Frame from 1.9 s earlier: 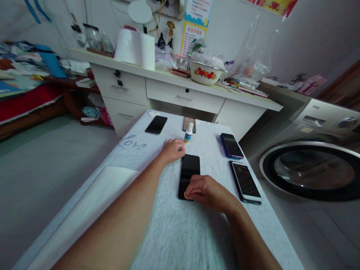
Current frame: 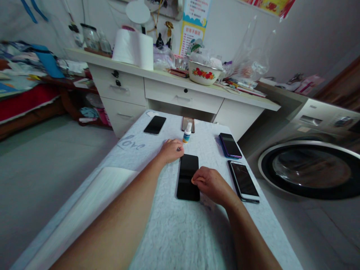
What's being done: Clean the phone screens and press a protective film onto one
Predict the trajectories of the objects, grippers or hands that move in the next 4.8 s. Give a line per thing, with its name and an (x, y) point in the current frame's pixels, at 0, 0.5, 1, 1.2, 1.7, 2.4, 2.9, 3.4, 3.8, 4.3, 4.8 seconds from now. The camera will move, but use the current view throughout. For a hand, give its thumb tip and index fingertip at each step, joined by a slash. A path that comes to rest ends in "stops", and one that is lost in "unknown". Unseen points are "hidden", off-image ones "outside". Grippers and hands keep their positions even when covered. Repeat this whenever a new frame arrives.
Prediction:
small orange cleaning pad: (194, 181) (190, 193) (191, 188) (192, 181) (195, 174) (196, 187) (196, 189) (196, 191) (195, 193) (194, 194) (192, 195)
right hand: (197, 181)/(193, 184) (194, 193)/(190, 195) (194, 188)/(190, 190) (195, 181)/(191, 183) (198, 174)/(194, 175) (198, 187)/(196, 189) (198, 190)/(196, 191) (198, 191)/(196, 193) (197, 195)/(195, 195) (198, 196)/(195, 196) (195, 195)/(193, 197)

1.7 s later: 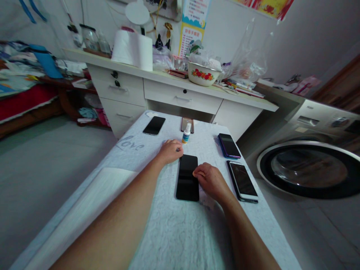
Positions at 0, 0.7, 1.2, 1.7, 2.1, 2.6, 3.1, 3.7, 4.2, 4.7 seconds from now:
small orange cleaning pad: (195, 175) (195, 187) (195, 189) (195, 191) (194, 194) (193, 194) (191, 195) (187, 194) (182, 194) (175, 196)
right hand: (197, 174)/(193, 175) (197, 187)/(195, 189) (197, 190)/(195, 191) (197, 191)/(196, 193) (197, 195)/(195, 195) (197, 196)/(194, 196) (194, 195)/(192, 197) (190, 193)/(187, 197) (184, 192)/(181, 198) (180, 194)/(178, 202)

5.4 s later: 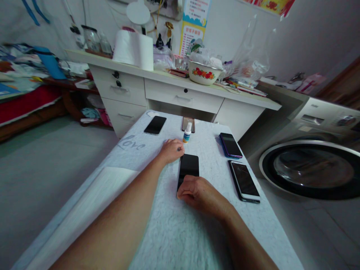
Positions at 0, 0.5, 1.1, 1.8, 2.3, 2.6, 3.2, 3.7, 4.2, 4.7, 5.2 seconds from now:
small orange cleaning pad: (178, 197) (184, 199) (196, 202) (199, 201) (190, 200) (182, 200) (177, 189) (177, 193) (177, 198) (186, 201) (197, 202)
right hand: (184, 196)/(180, 203) (189, 197)/(184, 203) (201, 199)/(195, 204) (205, 200)/(198, 204) (195, 199)/(191, 205) (187, 198)/(183, 204) (180, 189)/(177, 195) (180, 192)/(178, 199) (183, 197)/(178, 204) (191, 199)/(186, 205) (201, 199)/(196, 206)

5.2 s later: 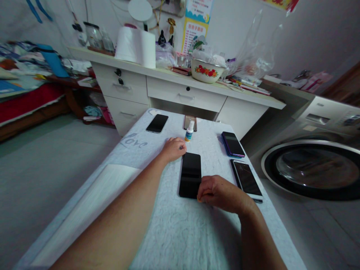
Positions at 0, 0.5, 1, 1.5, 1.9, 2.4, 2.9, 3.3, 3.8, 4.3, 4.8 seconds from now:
small orange cleaning pad: (199, 200) (201, 197) (201, 184) (200, 172) (199, 178) (198, 184) (197, 171) (197, 168) (197, 172) (196, 187) (195, 200)
right hand: (203, 198)/(198, 205) (207, 195)/(200, 200) (205, 183)/(201, 186) (202, 172)/(199, 173) (203, 178)/(199, 179) (200, 185)/(197, 187) (198, 170)/(196, 171) (199, 167)/(195, 169) (199, 171)/(196, 173) (198, 188)/(196, 191) (198, 199)/(195, 204)

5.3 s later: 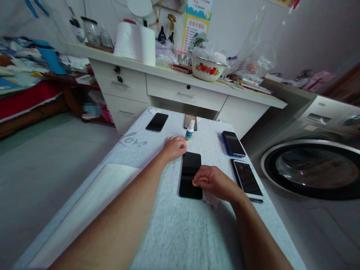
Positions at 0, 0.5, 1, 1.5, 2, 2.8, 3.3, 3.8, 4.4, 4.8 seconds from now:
small orange cleaning pad: (195, 183) (197, 169) (192, 179) (191, 198) (190, 185) (193, 169) (188, 185) (187, 192) (188, 174) (190, 164)
right hand: (197, 183)/(194, 186) (198, 169)/(194, 170) (194, 179)/(191, 183) (194, 197)/(191, 203) (194, 184)/(189, 188) (193, 169)/(190, 171) (191, 185)/(187, 190) (192, 190)/(186, 197) (192, 172)/(186, 176) (192, 163)/(188, 166)

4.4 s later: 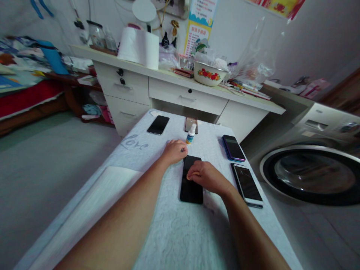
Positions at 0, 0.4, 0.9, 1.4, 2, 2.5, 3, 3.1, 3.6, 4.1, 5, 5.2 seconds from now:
small orange cleaning pad: (189, 178) (191, 167) (186, 182) (186, 198) (184, 177) (186, 166) (183, 175) (183, 179) (180, 193) (180, 201) (187, 203) (191, 204)
right hand: (193, 176)/(188, 180) (193, 167)/(189, 169) (189, 181)/(185, 185) (189, 196)/(186, 202) (187, 176)/(183, 179) (187, 166)/(183, 167) (185, 175)/(181, 178) (184, 178)/(180, 182) (182, 192)/(178, 198) (184, 198)/(179, 207) (189, 200)/(187, 207) (193, 201)/(190, 207)

